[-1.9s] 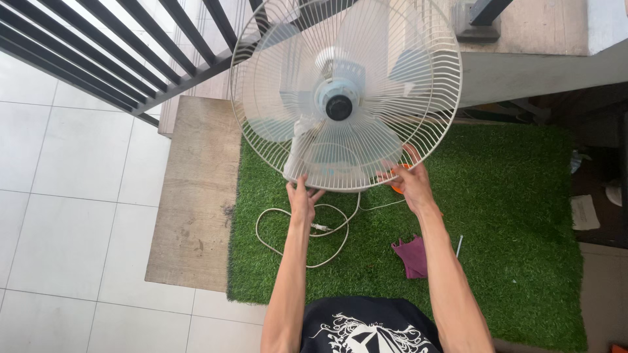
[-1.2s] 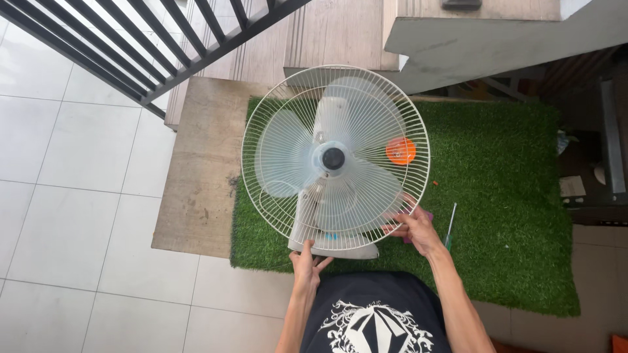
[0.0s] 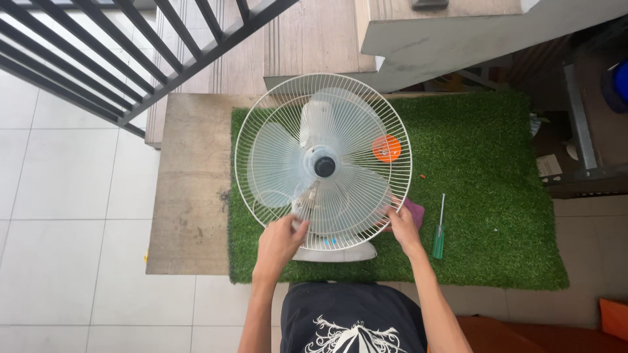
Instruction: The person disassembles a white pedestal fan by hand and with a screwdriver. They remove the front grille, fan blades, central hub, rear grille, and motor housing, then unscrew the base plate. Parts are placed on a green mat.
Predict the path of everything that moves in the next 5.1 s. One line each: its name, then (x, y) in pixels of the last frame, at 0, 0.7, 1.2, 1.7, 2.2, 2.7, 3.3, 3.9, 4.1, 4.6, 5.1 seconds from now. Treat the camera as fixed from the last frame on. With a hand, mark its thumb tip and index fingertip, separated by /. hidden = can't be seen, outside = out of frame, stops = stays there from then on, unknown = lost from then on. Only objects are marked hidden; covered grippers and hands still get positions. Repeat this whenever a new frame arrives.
black blade cap: (325, 167) (329, 169) (330, 170) (332, 170) (331, 167) (329, 162) (326, 163) (326, 164) (326, 163) (336, 168) (419, 169)
left hand: (307, 222)/(300, 225) (319, 187)/(318, 149) (313, 188)/(322, 150) (313, 186)/(322, 151) (313, 181)/(319, 150) (313, 175)/(318, 147) (315, 177)/(319, 149) (319, 182)/(318, 157) (320, 182)/(319, 155) (322, 180)/(317, 155) (411, 178)/(416, 158)
right hand: (387, 206)/(386, 192) (336, 181)/(349, 172) (323, 177)/(330, 158) (322, 178)/(335, 159) (322, 174)/(332, 156) (321, 171)/(335, 155) (325, 175)/(328, 151) (319, 175)/(329, 147) (320, 174)/(326, 154) (332, 178)/(338, 156) (411, 176)/(425, 160)

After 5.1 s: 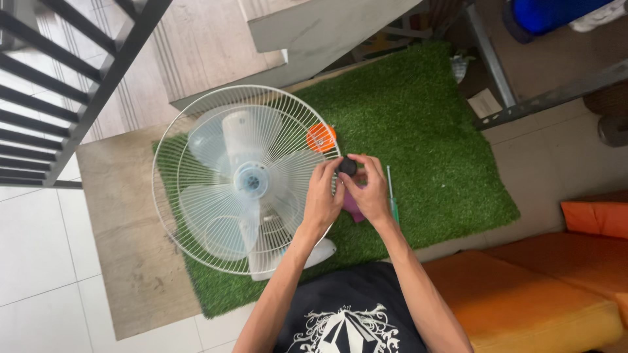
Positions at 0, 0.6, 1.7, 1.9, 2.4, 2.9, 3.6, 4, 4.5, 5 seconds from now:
white fan with wire rear grille: (249, 180) (249, 180) (258, 186) (257, 187) (261, 184) (263, 182) (257, 193) (257, 185) (260, 182) (256, 179)
translucent blue fan blade: (252, 180) (252, 180) (252, 180) (255, 185) (258, 184) (257, 185) (244, 193) (244, 193) (244, 193) (247, 184)
black blade cap: (347, 167) (385, 142) (370, 147) stops
left hand: (341, 181)/(339, 159) (384, 153)/(374, 146) (226, 253)/(199, 261) (223, 262)/(206, 264) (233, 259)/(238, 250) (232, 261)/(241, 247) (227, 263)/(196, 274) (221, 246)/(191, 244) (224, 250)/(198, 248) (215, 247)/(209, 241)
right hand: (341, 177)/(350, 156) (380, 149)/(386, 135) (337, 188)/(333, 182) (330, 199)/(341, 183) (325, 206)/(337, 189) (324, 209)/(339, 185) (311, 196)/(325, 168) (311, 168)/(315, 169) (276, 201)/(278, 162) (256, 202)/(253, 166)

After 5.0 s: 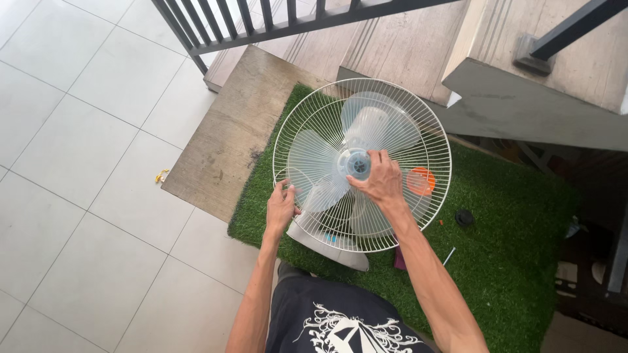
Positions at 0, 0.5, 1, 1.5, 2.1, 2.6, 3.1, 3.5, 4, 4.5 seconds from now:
translucent blue fan blade: (358, 165) (362, 164) (359, 165) (358, 165) (360, 166) (364, 165) (408, 173) (425, 188) (419, 197) (508, 215)
left hand: (293, 188)/(288, 180) (306, 194)/(289, 176) (348, 206)/(350, 186) (346, 212)/(354, 199) (348, 212)/(357, 202) (334, 204)/(335, 190) (351, 201)/(340, 183) (369, 215)/(364, 192) (401, 217)/(400, 206) (480, 238)/(471, 217)
right hand: (348, 183)/(369, 157) (363, 168)/(386, 150) (343, 175)/(377, 160) (344, 177)/(369, 161) (347, 180)/(369, 159) (350, 180)/(373, 157) (384, 181)/(422, 166) (397, 195)/(434, 180) (420, 211)/(435, 191) (527, 221)/(528, 208)

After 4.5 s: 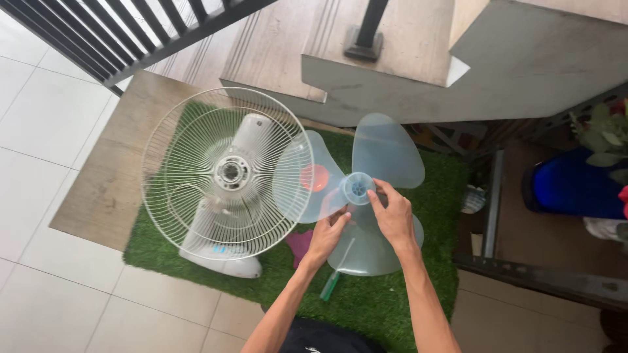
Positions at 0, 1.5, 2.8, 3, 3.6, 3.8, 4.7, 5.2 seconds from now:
translucent blue fan blade: (358, 188) (402, 192) (402, 185) stops
small orange bowl: (314, 177) (314, 177) (307, 173) (310, 177) (338, 225) stops
left hand: (347, 215)/(344, 197) (340, 227)/(334, 206) (315, 218)/(311, 213) (313, 216)/(310, 211) (319, 211)/(315, 207) stops
right hand: (368, 191)/(374, 179) (403, 214)/(416, 200) (313, 183)/(310, 189) (316, 187)/(314, 192) (345, 237)/(341, 242) (343, 242)/(339, 248) (344, 240)/(341, 243) (343, 239)/(340, 243)

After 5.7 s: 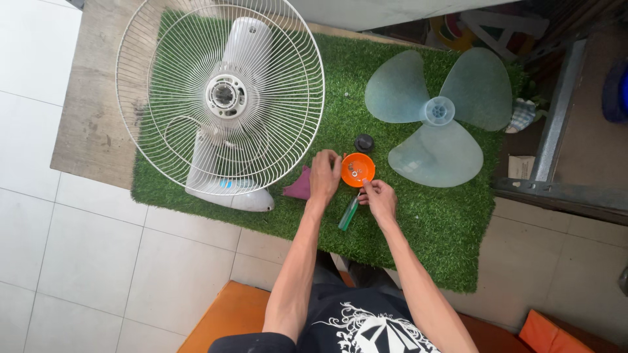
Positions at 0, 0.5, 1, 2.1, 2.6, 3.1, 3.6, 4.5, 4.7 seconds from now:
white grille locking ring: (225, 95) (225, 95) (225, 95) (202, 99) (208, 105) (203, 97) (208, 101) (208, 105) (208, 99)
left hand: (341, 160)/(335, 158) (353, 173)/(352, 164) (209, 173)/(198, 161) (242, 143)/(223, 88) (243, 144)/(223, 87) (245, 140)/(219, 83) (243, 141)/(224, 84) stops
right hand: (366, 181)/(363, 186) (361, 188)/(367, 185) (328, 153)/(346, 149) (216, 120)/(221, 93) (234, 131)/(218, 100) (211, 113)/(229, 93) (221, 123)/(229, 101) (233, 131)/(221, 98) (223, 125)/(228, 93)

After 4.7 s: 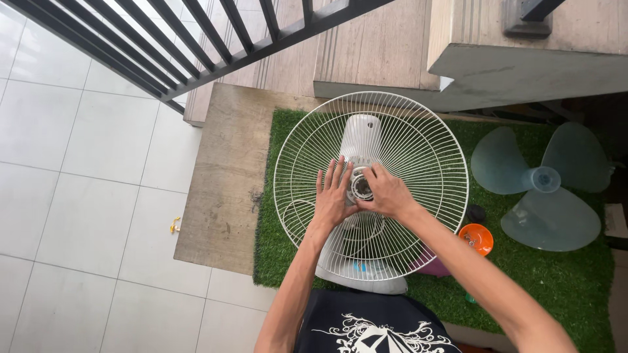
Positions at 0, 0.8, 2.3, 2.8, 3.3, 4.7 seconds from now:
right hand: (356, 203)/(363, 174) (346, 189)/(371, 175) (359, 205)/(362, 176) (347, 191)/(366, 170) (357, 206)/(360, 179) (364, 210)/(361, 181)

